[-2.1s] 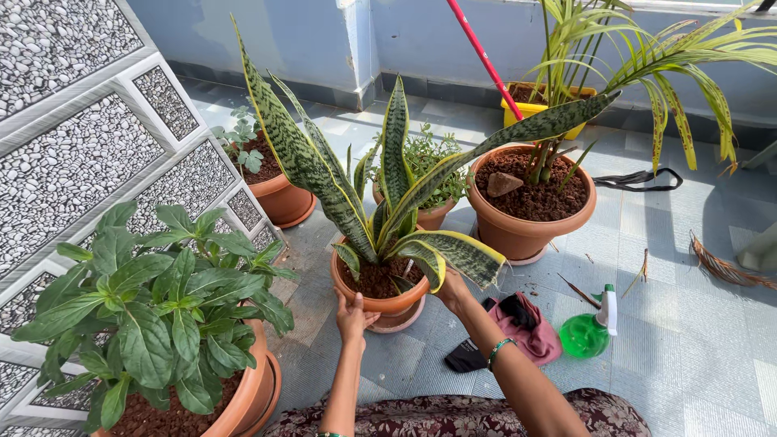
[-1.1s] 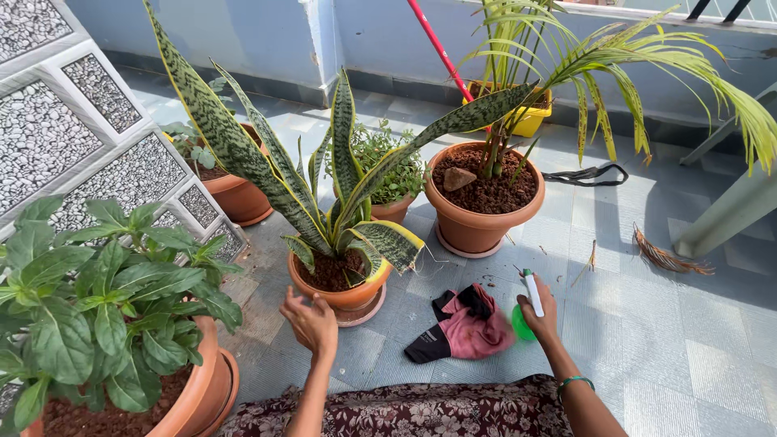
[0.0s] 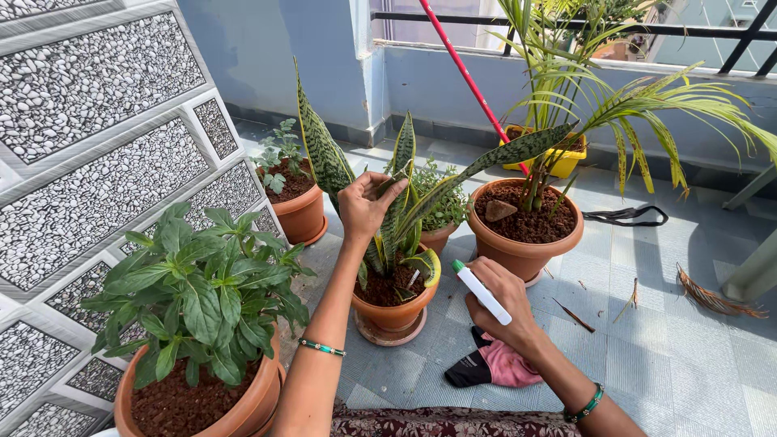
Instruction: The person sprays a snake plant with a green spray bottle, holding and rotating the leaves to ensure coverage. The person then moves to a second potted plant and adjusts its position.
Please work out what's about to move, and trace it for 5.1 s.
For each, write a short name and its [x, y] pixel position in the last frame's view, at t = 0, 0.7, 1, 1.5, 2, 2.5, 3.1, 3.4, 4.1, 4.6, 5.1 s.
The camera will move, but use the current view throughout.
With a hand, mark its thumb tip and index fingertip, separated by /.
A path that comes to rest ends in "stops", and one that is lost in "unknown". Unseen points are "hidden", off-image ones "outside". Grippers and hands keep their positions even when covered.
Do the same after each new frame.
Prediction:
green spray bottle with white trigger: [489, 307] [483, 306] [487, 307] [489, 310] [495, 313] [491, 312] [491, 298] [498, 326] [512, 332] [510, 330] [501, 320]
left hand: [401, 182]/[392, 182] [405, 190]/[399, 183] [402, 197]/[396, 191] [401, 218]/[387, 223] [404, 254]/[391, 254] [411, 217]/[405, 212] [412, 196]/[401, 197] [407, 237]/[391, 240] [459, 260]/[437, 212] [454, 273]/[427, 247] [438, 225]/[411, 220]
right hand: [472, 296]/[462, 271] [468, 294]/[457, 269] [472, 299]/[460, 274] [474, 306]/[461, 282] [476, 309]/[462, 291] [476, 306]/[464, 287] [476, 288]/[465, 268] [484, 319]/[474, 303] [494, 324]/[485, 305] [492, 325]/[483, 305] [484, 312]/[475, 295]

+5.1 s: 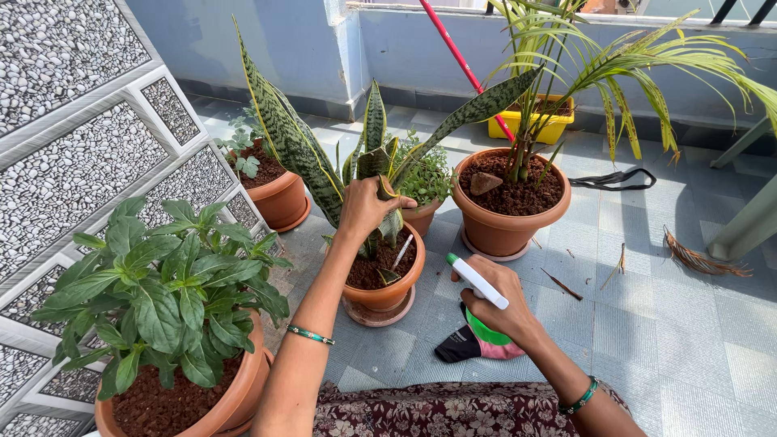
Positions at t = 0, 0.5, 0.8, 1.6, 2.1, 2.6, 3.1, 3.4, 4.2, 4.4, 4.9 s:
green spray bottle with white trigger: [486, 303] [471, 296] [475, 300] [479, 313] [472, 314] [473, 312] [478, 316] [487, 313] [544, 273] [550, 264] [542, 239]
left hand: [417, 205]/[388, 200] [407, 189]/[365, 200] [403, 190]/[373, 196] [399, 201]/[379, 199] [395, 227]/[386, 208] [393, 213]/[380, 231] [400, 222]/[389, 232] [413, 224]/[404, 205] [507, 123]/[493, 83] [524, 125]/[514, 85] [515, 60]/[494, 76]
right hand: [468, 295]/[458, 277] [456, 285]/[442, 265] [459, 287]/[447, 273] [463, 300]/[453, 290] [455, 303]/[443, 293] [457, 298]/[444, 283] [462, 303]/[449, 288] [471, 297]/[462, 285] [537, 250]/[534, 222] [543, 241]/[537, 221] [534, 217]/[526, 195]

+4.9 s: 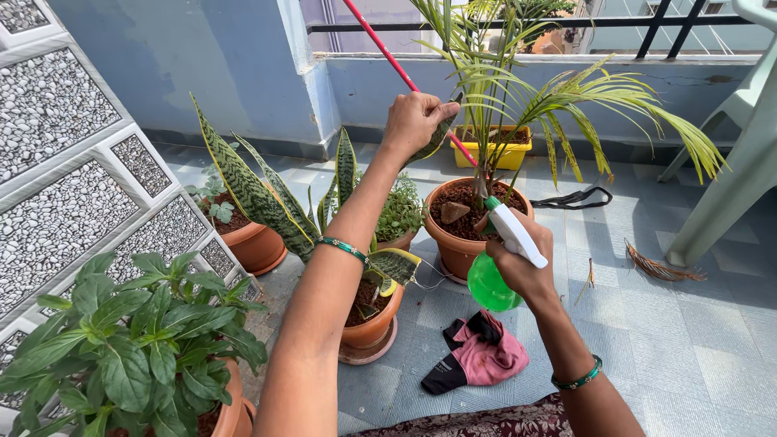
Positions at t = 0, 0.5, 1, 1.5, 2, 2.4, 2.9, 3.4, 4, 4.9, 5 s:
green spray bottle with white trigger: [501, 265] [481, 262] [477, 274] [465, 281] [457, 298] [455, 319] [513, 336] [530, 316] stops
left hand: [461, 105]/[445, 119] [434, 109]/[427, 114] [422, 162]/[412, 136] [400, 180]/[385, 169] [375, 207]/[363, 203] [363, 246]/[357, 238] [329, 270]/[331, 272] [347, 320]/[326, 333] [357, 332]/[337, 348] [321, 316]/[327, 315] [323, 318]/[325, 318]
right hand: [492, 244]/[483, 225] [473, 240]/[464, 216] [462, 249]/[452, 229] [444, 261]/[436, 247] [436, 278]/[429, 267] [432, 301]/[419, 292] [497, 314]/[498, 298] [521, 285]/[551, 279] [402, 273]/[395, 271] [451, 326]/[459, 321] [493, 328]/[518, 327]

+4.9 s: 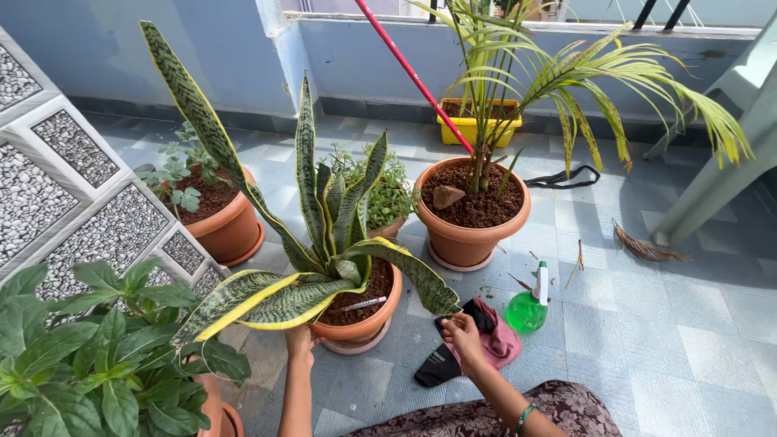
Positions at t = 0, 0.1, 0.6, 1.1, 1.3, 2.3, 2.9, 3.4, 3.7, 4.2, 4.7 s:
snake plant in terracotta pot: [342, 282] [344, 280] [339, 282] [346, 297] [347, 301] [339, 313] [337, 313] [342, 293] [343, 291] [344, 288] [346, 285]
green spray bottle with white trigger: [529, 307] [529, 307] [525, 306] [492, 324] [470, 344] [441, 342] [439, 340] [443, 359] [442, 365] [442, 363] [449, 361]
left hand: [303, 312]/[309, 309] [305, 314]/[307, 313] [306, 321]/[293, 327] [405, 273]/[354, 252] [386, 196]/[357, 177] [352, 129]/[325, 148] [354, 117]/[330, 121] [346, 197]/[325, 194] [348, 218]/[325, 217] [346, 239]/[323, 237] [368, 255]/[353, 256]
right hand: [443, 316]/[450, 311] [486, 317]/[511, 314] [511, 285]/[533, 260] [480, 309]/[468, 286] [453, 321]/[441, 297] [430, 307]/[417, 285] [427, 307]/[413, 285] [420, 327]/[409, 311] [414, 331]/[405, 321] [416, 339]/[406, 325] [423, 338]/[414, 324]

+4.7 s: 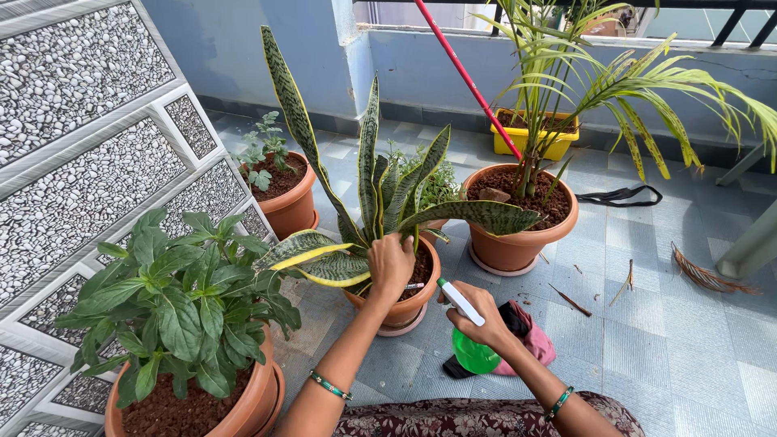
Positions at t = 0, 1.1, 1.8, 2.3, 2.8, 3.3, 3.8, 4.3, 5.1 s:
green spray bottle with white trigger: [472, 334] [477, 297] [475, 316] [481, 334] [485, 349] [473, 334] [459, 323] [461, 312] [469, 334]
left hand: [411, 238]/[398, 238] [406, 175]/[406, 183] [407, 181]/[407, 186] [415, 246]/[407, 234] [401, 314]/[361, 303] [412, 306]/[352, 293] [413, 305]/[350, 292] [413, 306]/[351, 292] [407, 310]/[343, 289]
right hand: [452, 315]/[445, 301] [463, 276]/[456, 261] [456, 300]/[449, 288] [455, 315]/[449, 305] [459, 332]/[453, 325] [453, 322]/[448, 312] [443, 310]/[435, 300] [453, 301]/[440, 285] [454, 322]/[437, 309]

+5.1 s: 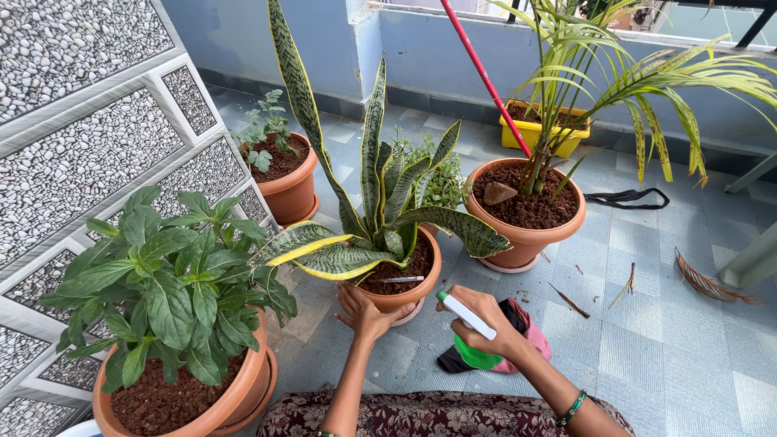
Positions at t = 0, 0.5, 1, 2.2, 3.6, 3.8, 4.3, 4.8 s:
snake plant in terracotta pot: [388, 254] [387, 265] [381, 276] [379, 271] [374, 264] [372, 268] [369, 271] [377, 266]
green spray bottle with white trigger: [475, 336] [459, 348] [438, 335] [431, 326] [369, 246] [364, 240] [376, 270] [425, 320]
left hand: [410, 304]/[344, 279] [335, 237]/[306, 222] [320, 190]/[310, 213] [311, 177]/[313, 179] [268, 53]/[301, 82] [269, 58]/[306, 91] [272, 70]/[299, 96] [312, 127]/[299, 148]
right hand: [460, 324]/[443, 309] [439, 333]/[419, 310] [420, 318]/[411, 304] [420, 307]/[405, 290] [351, 208]/[341, 192] [346, 196]/[338, 186] [357, 239]/[348, 223] [403, 286]/[401, 273]

